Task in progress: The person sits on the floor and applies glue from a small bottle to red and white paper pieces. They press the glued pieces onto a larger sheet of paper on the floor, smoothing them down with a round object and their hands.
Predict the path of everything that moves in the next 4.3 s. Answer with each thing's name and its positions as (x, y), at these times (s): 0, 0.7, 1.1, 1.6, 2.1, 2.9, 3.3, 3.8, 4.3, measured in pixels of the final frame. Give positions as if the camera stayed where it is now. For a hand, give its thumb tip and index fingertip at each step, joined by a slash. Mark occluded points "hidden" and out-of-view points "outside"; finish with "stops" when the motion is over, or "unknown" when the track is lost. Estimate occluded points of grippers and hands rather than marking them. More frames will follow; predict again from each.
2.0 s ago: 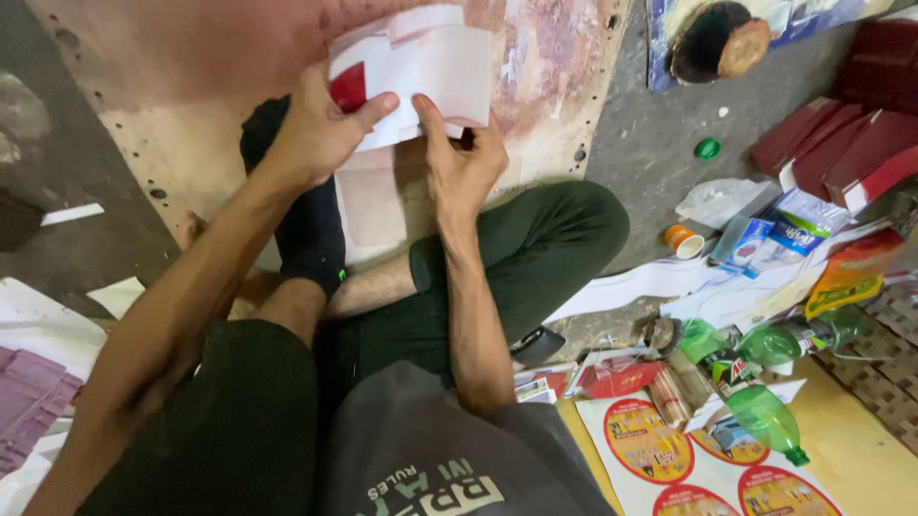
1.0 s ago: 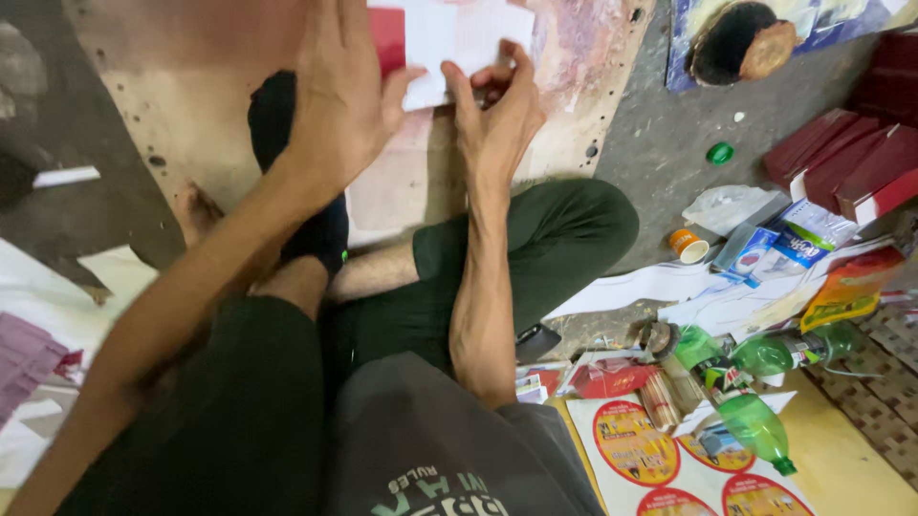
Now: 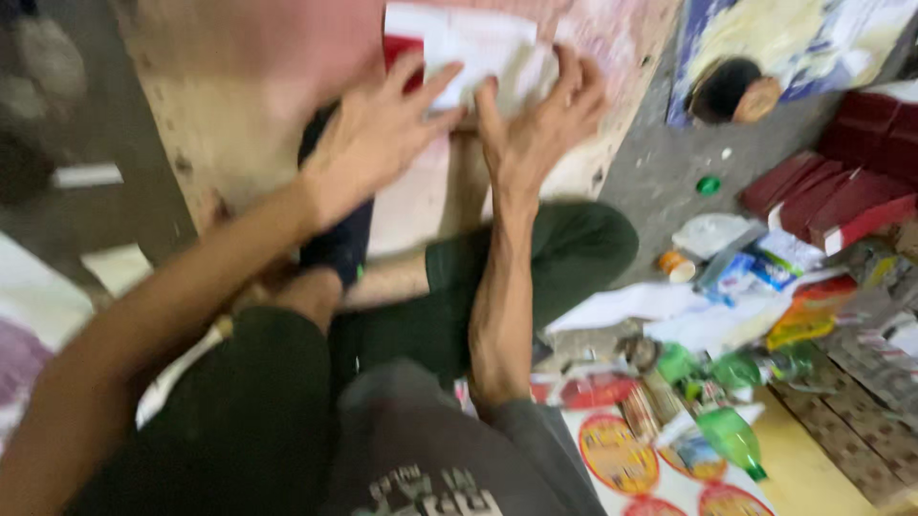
round black dauber with wooden knob: (733, 92) (775, 126) (618, 114) (611, 113) (593, 102) (493, 79) (542, 78) (582, 64) (592, 124)
left hand: (410, 135)/(441, 110) (450, 121)/(453, 107) (456, 123)/(453, 108) (456, 121)/(463, 78) (456, 120)/(447, 23) (439, 119)/(449, 18) (448, 113)/(472, 68) (463, 99)/(481, 88) (440, 122)/(469, 38)
right hand: (491, 79)/(566, 38) (796, 117)/(789, 103) (614, 88)/(647, 59) (638, 105)/(643, 86) (596, 125)/(623, 92) (479, 89)/(525, 53) (518, 76)/(567, 43) (569, 85)/(610, 50) (552, 105)/(606, 78)

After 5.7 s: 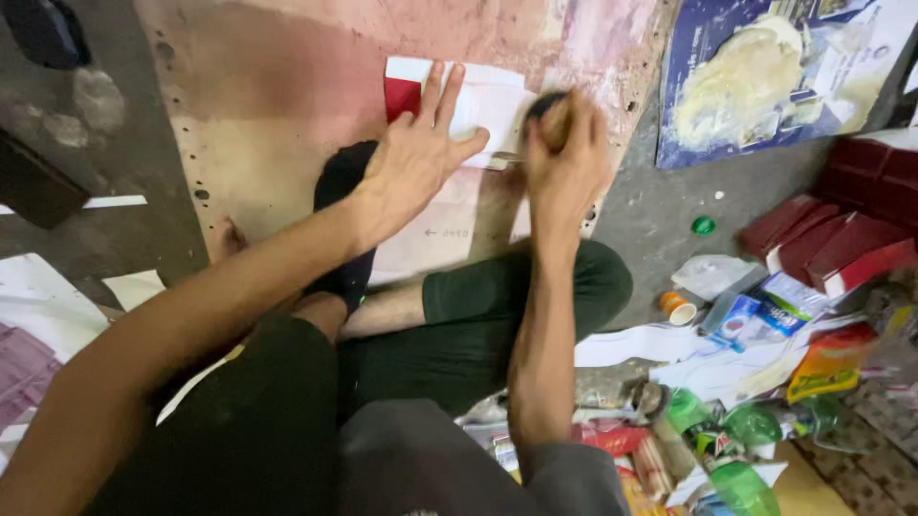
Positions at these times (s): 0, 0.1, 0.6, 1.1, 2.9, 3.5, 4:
stack of red and white paper pieces: (462, 109) (466, 119) (461, 113) (463, 112) hidden (417, 168) (420, 151)
round black dauber with wooden knob: (551, 122) (554, 130) (558, 127) (571, 124) (621, 103) stops
left hand: (459, 149)/(487, 131) (459, 175)/(487, 164) (444, 150)/(478, 142) (445, 153)/(480, 128) unknown
right hand: (533, 127)/(575, 95) (533, 144)/(568, 111) (533, 145)/(575, 116) (541, 125)/(594, 110) (445, 207)/(510, 177) (441, 203)/(462, 186) (452, 183)/(466, 171)

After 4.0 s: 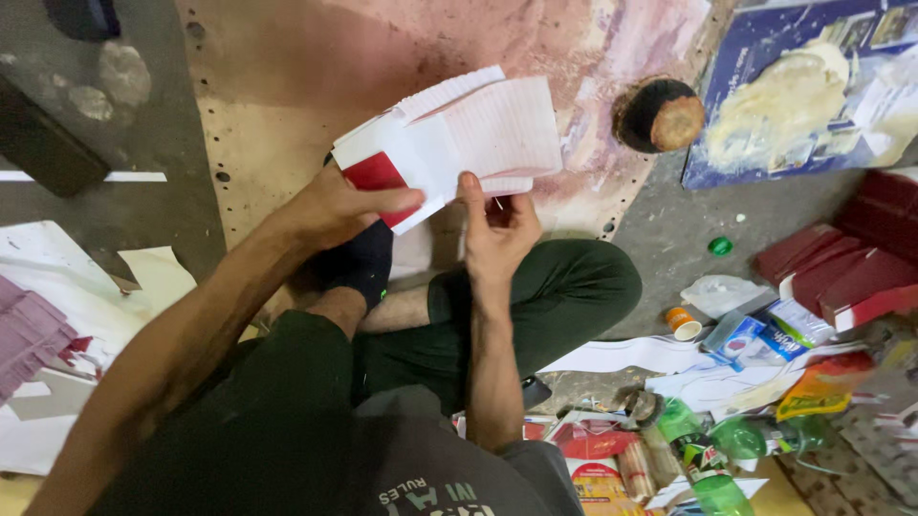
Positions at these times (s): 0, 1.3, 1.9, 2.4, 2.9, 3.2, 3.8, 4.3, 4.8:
stack of red and white paper pieces: (445, 146) (422, 140) (408, 109) (411, 141) (412, 166) (412, 139) (416, 169) (418, 146) (406, 114)
left hand: (410, 190)/(420, 153) (382, 145)/(377, 98) (399, 138)/(396, 116) (388, 153)/(390, 115) (392, 168)/(370, 139) (380, 166)/(387, 123) (399, 165)/(394, 133) (396, 162)/(396, 121) (400, 144)/(396, 109)
right hand: (474, 180)/(489, 168) (466, 177)/(464, 159) (457, 150)/(463, 129) (457, 190)/(454, 173) (437, 192)/(442, 176) (468, 168)/(472, 147) (462, 194)/(470, 178) (459, 199)/(460, 176) (457, 193)/(464, 169)

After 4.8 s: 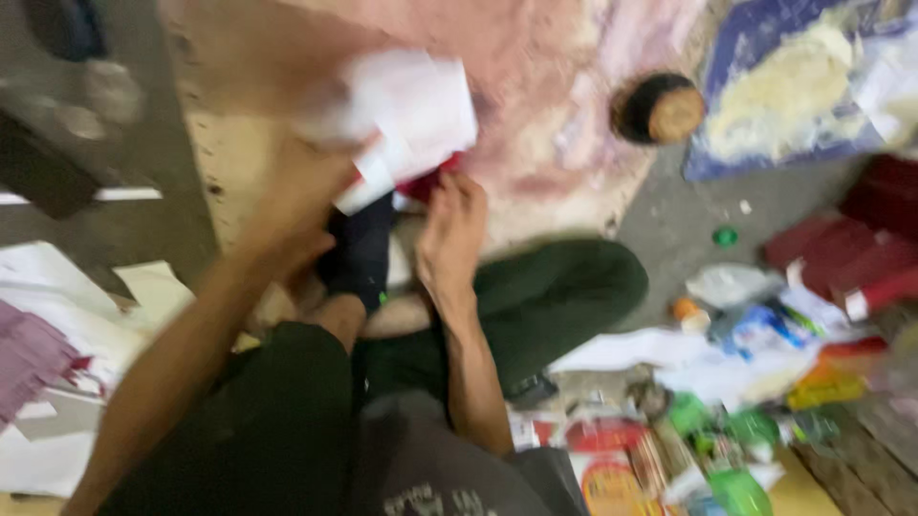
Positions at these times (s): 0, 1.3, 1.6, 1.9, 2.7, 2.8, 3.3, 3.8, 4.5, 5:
stack of red and white paper pieces: (399, 122) (406, 170) (403, 151) (383, 126) (383, 145) (359, 129) (373, 114) (373, 124) (373, 119) (375, 147)
left hand: (394, 153)/(388, 118) (384, 156)/(381, 118) (376, 144)/(375, 122) (382, 166)/(375, 127) (351, 163)/(339, 122) (359, 157)/(349, 120) (369, 146)/(363, 108) (370, 164)/(362, 119) (367, 139)/(361, 106) (358, 150)/(362, 124)
right hand: (453, 198)/(460, 174) (451, 206)/(462, 179) (442, 204)/(447, 177) (448, 203)/(451, 172) (437, 257)/(428, 218) (426, 212)/(430, 194) (441, 189)/(443, 169) (444, 185)/(447, 168) (436, 190)/(442, 172) (435, 196)/(444, 169)

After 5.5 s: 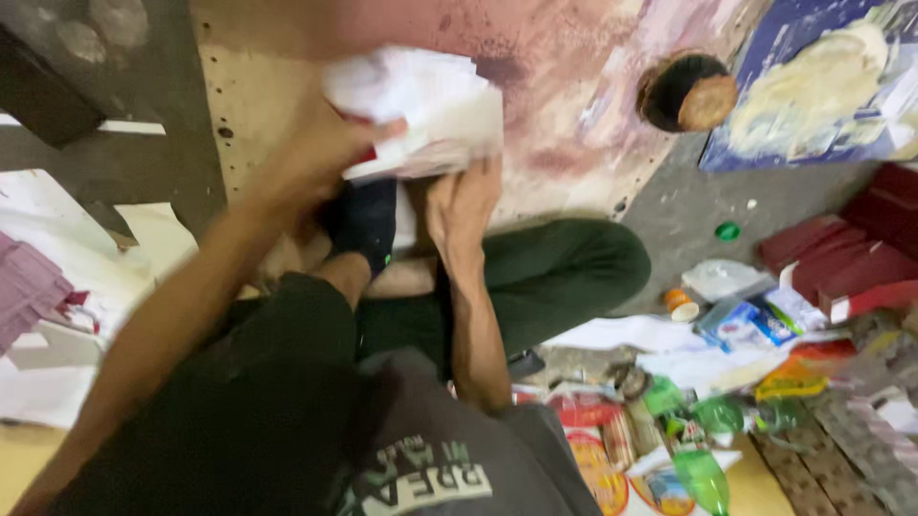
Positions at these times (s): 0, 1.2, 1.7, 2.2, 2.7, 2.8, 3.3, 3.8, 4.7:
stack of red and white paper pieces: (413, 112) (414, 108) (411, 114) (411, 111) (401, 100) (378, 54) (396, 83) (404, 100) (376, 50)
left hand: (379, 68)/(380, 37) (391, 96)/(384, 52) (388, 102)/(374, 62) (393, 119)/(372, 66) (386, 98)/(374, 55) (385, 88)/(378, 50) (391, 97)/(384, 60) (387, 98)/(380, 63) (386, 95)/(375, 54)
right hand: (452, 161)/(460, 132) (458, 141)/(458, 115) (455, 141)/(455, 124) (453, 146)/(460, 121) (452, 146)/(461, 115) (451, 142)/(459, 114) (448, 150)/(457, 120) (442, 155)/(446, 119) (445, 147)/(458, 110)

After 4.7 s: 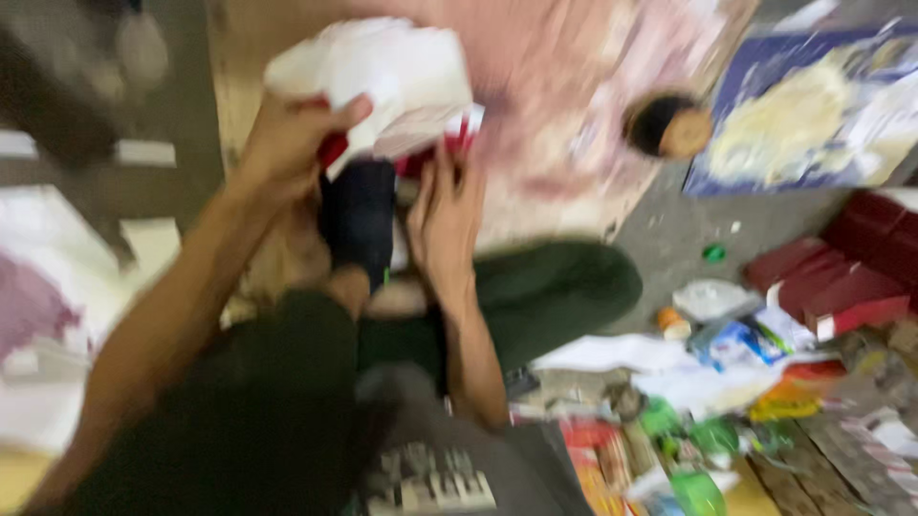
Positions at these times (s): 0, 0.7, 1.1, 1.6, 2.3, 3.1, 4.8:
stack of red and white paper pieces: (376, 86) (382, 85) (405, 129) (389, 117) (401, 135) (387, 93) (382, 104)
left hand: (385, 127)/(375, 89) (386, 129)/(375, 89) (394, 142)/(382, 98) (381, 128)/(368, 83) (389, 139)/(378, 100) (377, 109)/(357, 62) (365, 113)/(352, 69)
right hand: (440, 175)/(452, 141) (440, 173)/(446, 149) (446, 176)/(456, 141) (439, 176)/(445, 147) (438, 177)/(451, 147) (432, 173)/(440, 147) (469, 244)/(460, 194)

